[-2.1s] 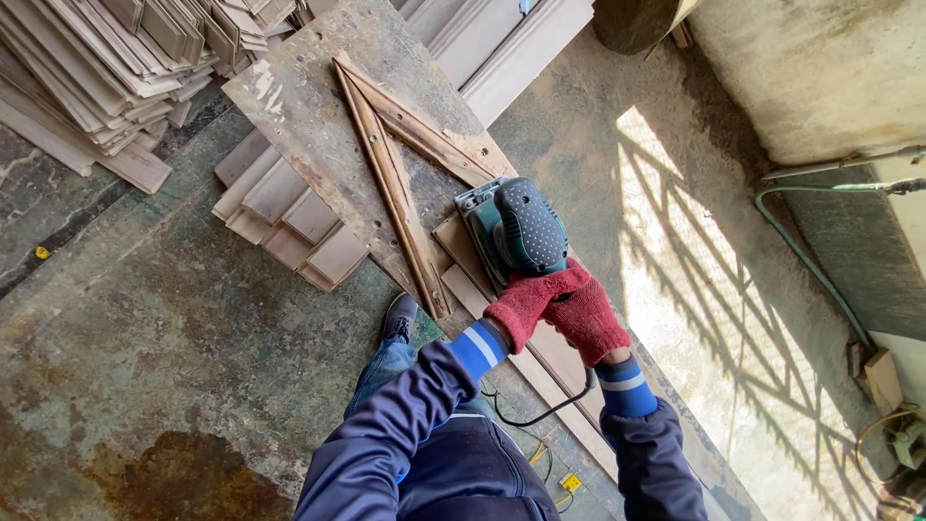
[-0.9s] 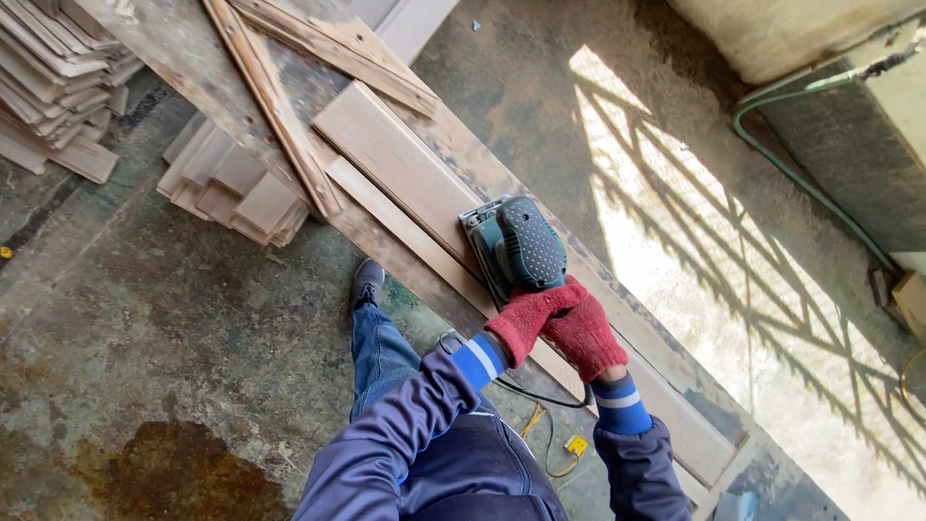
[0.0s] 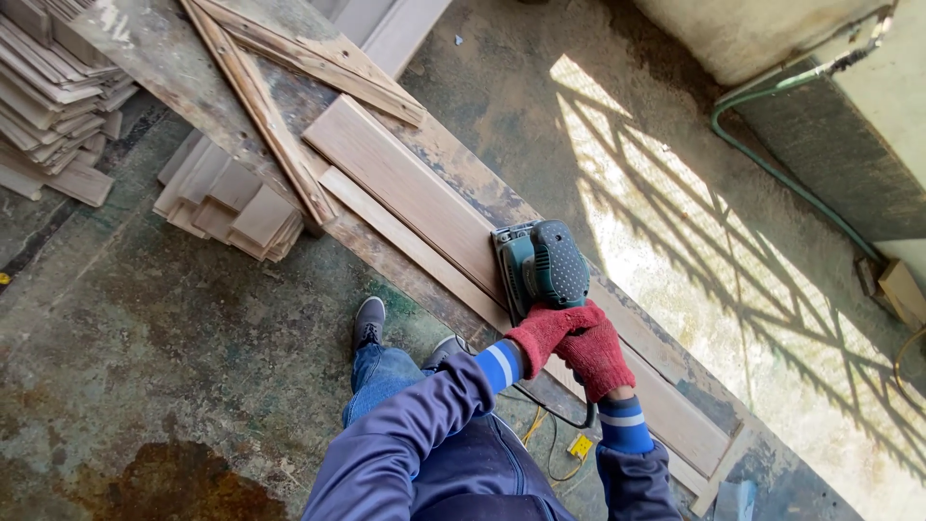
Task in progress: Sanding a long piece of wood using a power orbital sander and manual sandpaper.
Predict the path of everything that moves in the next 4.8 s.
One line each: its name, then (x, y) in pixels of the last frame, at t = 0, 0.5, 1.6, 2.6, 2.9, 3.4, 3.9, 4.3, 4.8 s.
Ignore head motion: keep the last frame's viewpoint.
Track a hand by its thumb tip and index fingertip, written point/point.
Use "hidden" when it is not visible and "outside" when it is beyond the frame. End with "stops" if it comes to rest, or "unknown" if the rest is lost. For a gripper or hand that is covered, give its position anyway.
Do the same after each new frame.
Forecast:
teal power orbital sander: (544, 269) (413, 195) (400, 182) (538, 262) (464, 205) (342, 122) (356, 148) (490, 238) (625, 333)
left hand: (590, 315)/(588, 321) (481, 225)/(474, 228) (470, 207)/(461, 210) (591, 306)/(573, 312) (525, 243)/(513, 246) (405, 142)/(406, 159) (420, 166)/(419, 175) (555, 272)/(540, 274) (678, 375)/(648, 371)
right hand: (541, 332)/(558, 321) (420, 251)/(436, 246) (417, 225)/(430, 217) (531, 311)/(545, 309) (473, 251)/(482, 252) (372, 164)/(380, 167) (386, 203)/(398, 179) (512, 295)/(516, 274) (634, 387)/(638, 382)

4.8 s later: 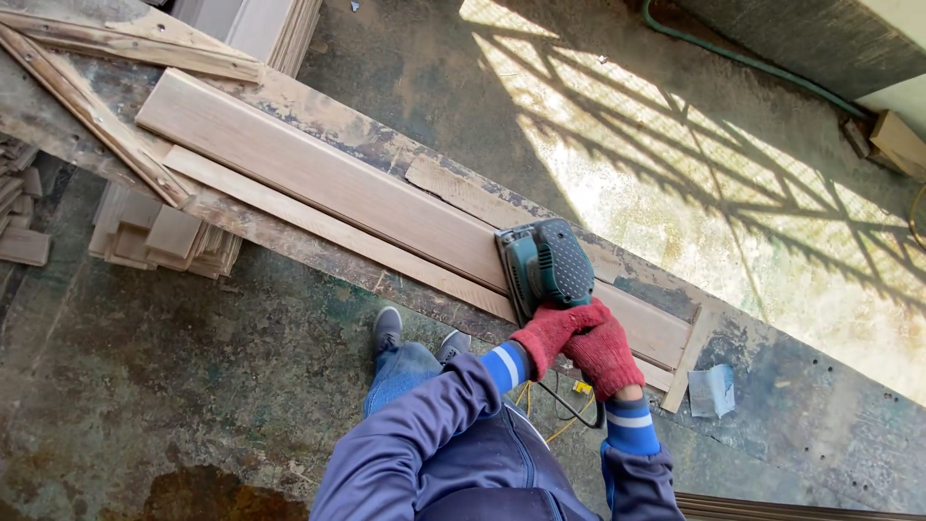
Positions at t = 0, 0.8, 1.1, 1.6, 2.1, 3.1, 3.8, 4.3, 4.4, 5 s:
teal power orbital sander: (548, 269) (426, 203) (416, 210) (565, 272) (685, 316) (591, 296) (733, 325) (682, 316) (679, 322) (708, 321)
left hand: (608, 302)/(588, 304) (486, 231)/(482, 229) (479, 229)/(477, 234) (622, 306)/(604, 299) (743, 361)/(711, 355) (651, 322)/(628, 325) (822, 375)/(764, 362) (775, 332)/(727, 344) (769, 333)/(724, 348) (814, 358)/(746, 352)
right hand: (558, 322)/(566, 317) (456, 250)/(455, 246) (452, 266)/(461, 256) (601, 315)/(595, 311) (689, 368)/(696, 360) (627, 361)/(624, 354) (760, 379)/(753, 370) (733, 365)/(726, 342) (733, 372)/(726, 347) (747, 365)/(743, 347)

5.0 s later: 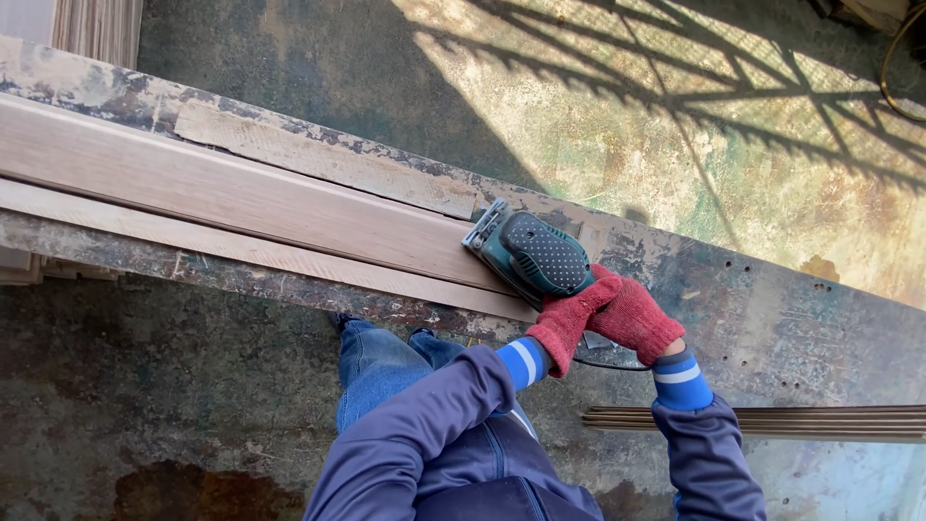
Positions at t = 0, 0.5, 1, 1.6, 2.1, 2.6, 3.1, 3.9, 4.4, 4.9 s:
teal power orbital sander: (532, 256) (543, 258) (408, 256) (304, 250) (403, 264) (553, 269) (568, 272) (358, 253) (131, 208) (132, 208)
left hand: (628, 285)/(587, 284) (642, 288)/(604, 279) (504, 251)/(494, 259) (358, 263)/(373, 256) (458, 279)/(466, 274) (637, 309)/(601, 296) (644, 304)/(620, 298) (426, 269)/(448, 277) (229, 216)/(246, 212) (216, 199)/(254, 206)
right hand: (575, 302)/(581, 279) (576, 311)/(583, 280) (456, 297)/(461, 274) (360, 296)/(369, 288) (454, 306)/(460, 303) (597, 311)/(592, 305) (598, 331)/(606, 302) (388, 314)/(405, 278) (142, 252)/(169, 236) (137, 255)/(187, 253)

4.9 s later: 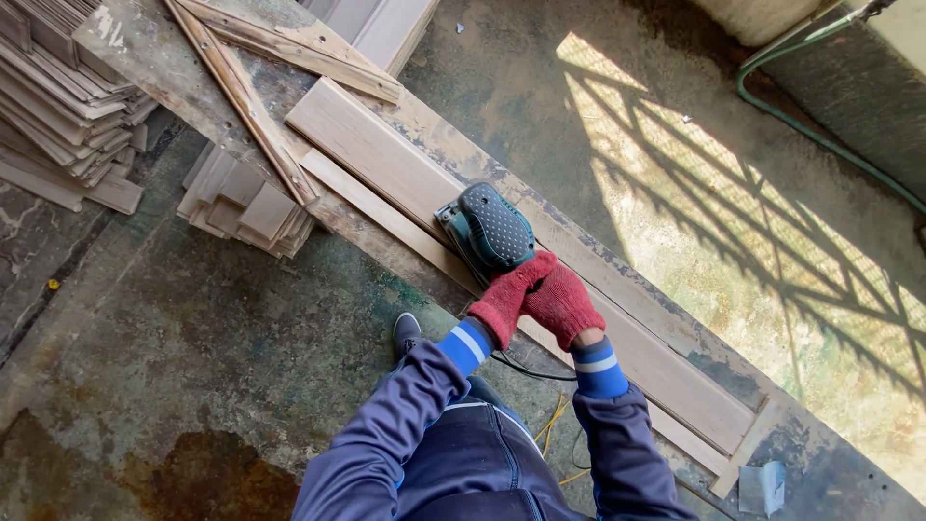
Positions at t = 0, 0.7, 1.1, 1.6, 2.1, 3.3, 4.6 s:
teal power orbital sander: (488, 234) (661, 327) (582, 268) (408, 165) (292, 118) (559, 254) (577, 266)
left hand: (563, 249)/(545, 255) (721, 385)/(713, 386) (642, 304)/(633, 321) (483, 175)/(481, 199) (347, 128)/(360, 141) (619, 313)/(600, 307) (666, 312)/(626, 323)
right hand: (513, 277)/(523, 282) (668, 398)/(674, 377) (596, 327)/(605, 324) (424, 188)/(436, 209) (318, 165)/(346, 168) (567, 303)/(578, 299) (620, 321)/(621, 322)

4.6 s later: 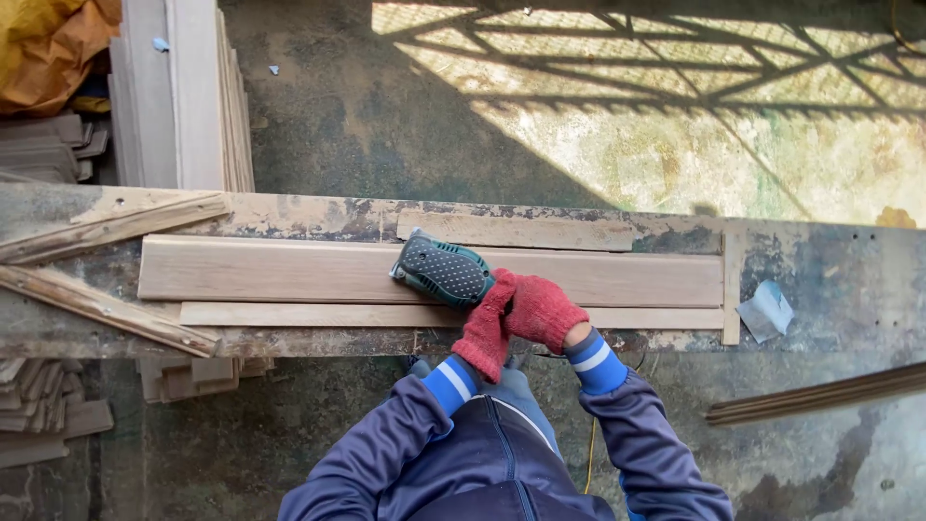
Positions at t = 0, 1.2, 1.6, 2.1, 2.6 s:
teal power orbital sander: (443, 271) (714, 283) (670, 286) (541, 295) (529, 301)
left hand: (538, 269)/(524, 288) (804, 317)/(768, 334) (741, 318)/(729, 311) (602, 292)/(591, 289) (576, 314)/(581, 304)
right hand: (499, 305)/(506, 300) (742, 341)/(745, 327) (707, 332)/(707, 313) (593, 326)/(590, 315) (582, 335)/(577, 323)

